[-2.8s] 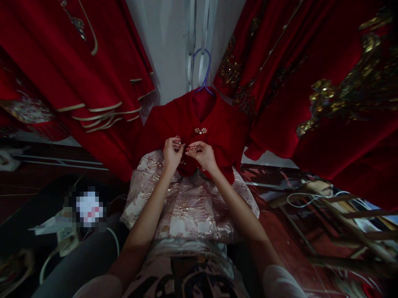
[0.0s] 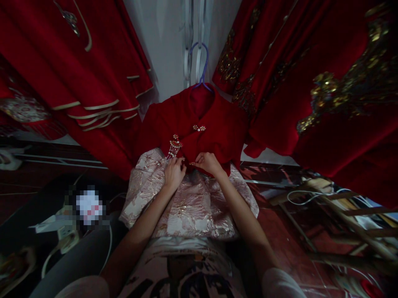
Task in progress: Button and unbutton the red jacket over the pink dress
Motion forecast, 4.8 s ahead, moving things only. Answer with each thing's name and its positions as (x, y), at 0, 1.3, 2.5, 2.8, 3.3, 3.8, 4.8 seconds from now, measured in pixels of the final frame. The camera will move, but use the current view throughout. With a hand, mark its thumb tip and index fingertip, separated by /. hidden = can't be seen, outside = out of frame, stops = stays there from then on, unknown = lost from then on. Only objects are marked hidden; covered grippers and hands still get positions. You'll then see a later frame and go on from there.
left hand: (183, 166)/(185, 159) (183, 165)/(184, 162) (184, 166)/(183, 165) (185, 166)/(184, 166) (178, 144)/(179, 143) (179, 142)/(179, 142) (205, 133)/(204, 129)
right hand: (193, 165)/(196, 163) (187, 163)/(189, 162) (188, 165)/(189, 163) (188, 165)/(189, 164) (201, 169)/(200, 168) (198, 169)/(199, 168) (213, 176)/(209, 173)

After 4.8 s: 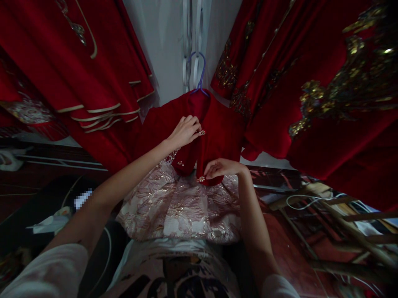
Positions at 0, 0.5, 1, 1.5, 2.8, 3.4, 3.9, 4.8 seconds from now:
red jacket with pearl clasps: (195, 135) (192, 135) (189, 118) (194, 115) (149, 151) stops
pink brocade dress: (187, 204) (187, 204) (187, 204) (187, 204) (186, 189) stops
right hand: (210, 178)/(206, 175) (209, 129)/(205, 125) (207, 118)/(221, 119) (234, 108)/(244, 107) (245, 134)/(245, 133) (232, 123)/(231, 122) (254, 129)/(252, 129) (231, 115)/(230, 111)

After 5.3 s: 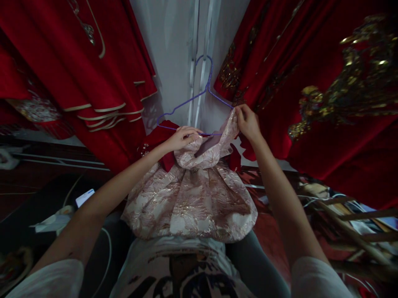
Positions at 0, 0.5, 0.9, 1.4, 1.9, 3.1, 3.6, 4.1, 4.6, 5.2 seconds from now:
red jacket with pearl clasps: (165, 147) (165, 147) (165, 147) (165, 147) (165, 147) (177, 137) (177, 131) (188, 124) (193, 124) (195, 129)
pink brocade dress: (193, 187) (192, 186) (192, 186) (193, 186) (195, 185) (196, 188) (190, 203) stops
left hand: (198, 136)/(200, 138) (147, 126)/(149, 127) (150, 121)/(153, 121) (161, 111)/(163, 112) (160, 117)/(158, 115) (191, 106)/(187, 111) (183, 111)/(179, 115) (182, 114)/(181, 114) (184, 116)/(183, 116) (187, 118)/(184, 116)
right hand: (237, 108)/(233, 110) (236, 110)/(235, 110) (236, 109)/(236, 108) (236, 110)/(235, 109) (235, 111)/(233, 109) (236, 110)/(236, 114) (206, 116)/(209, 124) (222, 111)/(223, 106) unknown

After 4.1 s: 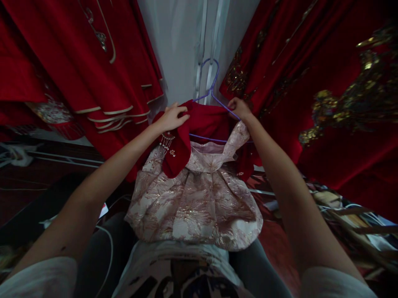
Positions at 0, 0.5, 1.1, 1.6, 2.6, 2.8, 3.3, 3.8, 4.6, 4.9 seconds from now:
red jacket with pearl clasps: (194, 127) (199, 127) (201, 132) (204, 139) stops
left hand: (188, 116)/(186, 116) (190, 119)/(189, 119) (192, 121)/(190, 118) (213, 138)/(212, 134) (207, 141)/(209, 140) (206, 142)/(209, 140) (211, 141)/(210, 140) (211, 142)/(212, 141) (206, 144)/(212, 150) (205, 149)/(210, 154)

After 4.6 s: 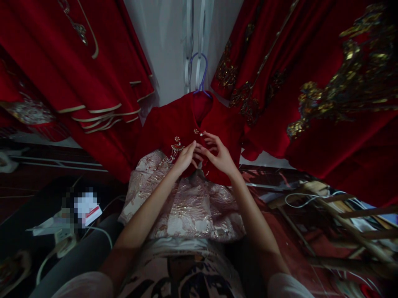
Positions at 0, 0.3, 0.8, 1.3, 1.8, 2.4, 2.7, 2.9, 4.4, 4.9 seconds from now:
left hand: (197, 140)/(204, 147) (196, 145)/(202, 150) (182, 146)/(177, 144) (179, 144)/(178, 143) (175, 142)/(177, 141) (181, 145)/(179, 142) (180, 146)/(179, 141) (180, 146)/(179, 141) (181, 164)/(184, 159) (181, 164)/(184, 162)
right hand: (203, 151)/(204, 134) (216, 153)/(214, 146) (221, 153)/(226, 141) (184, 146)/(185, 139) (183, 144)/(183, 135) (184, 147)/(183, 138) (184, 145)/(184, 136) (184, 143)/(185, 136) (191, 168)/(190, 163) (188, 168)/(190, 165)

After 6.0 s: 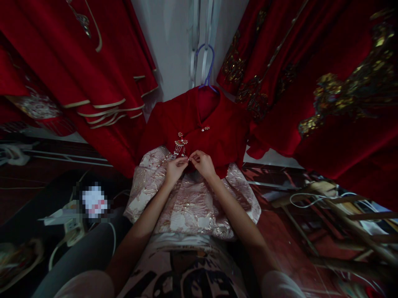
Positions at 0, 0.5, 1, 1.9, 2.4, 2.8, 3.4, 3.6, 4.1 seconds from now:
left hand: (188, 162)/(188, 158) (183, 162)/(184, 157) (188, 163)/(187, 161) (182, 143)/(182, 142) (183, 140)/(183, 139) (200, 135)/(199, 131) (209, 130)/(206, 128) stops
right hand: (192, 158)/(190, 158) (196, 154)/(195, 153) (200, 151)/(199, 151) (199, 166)/(201, 162) (197, 165)/(200, 162) (205, 174)/(207, 172) (206, 174)/(208, 171) (204, 174)/(207, 171) (201, 173)/(205, 170)

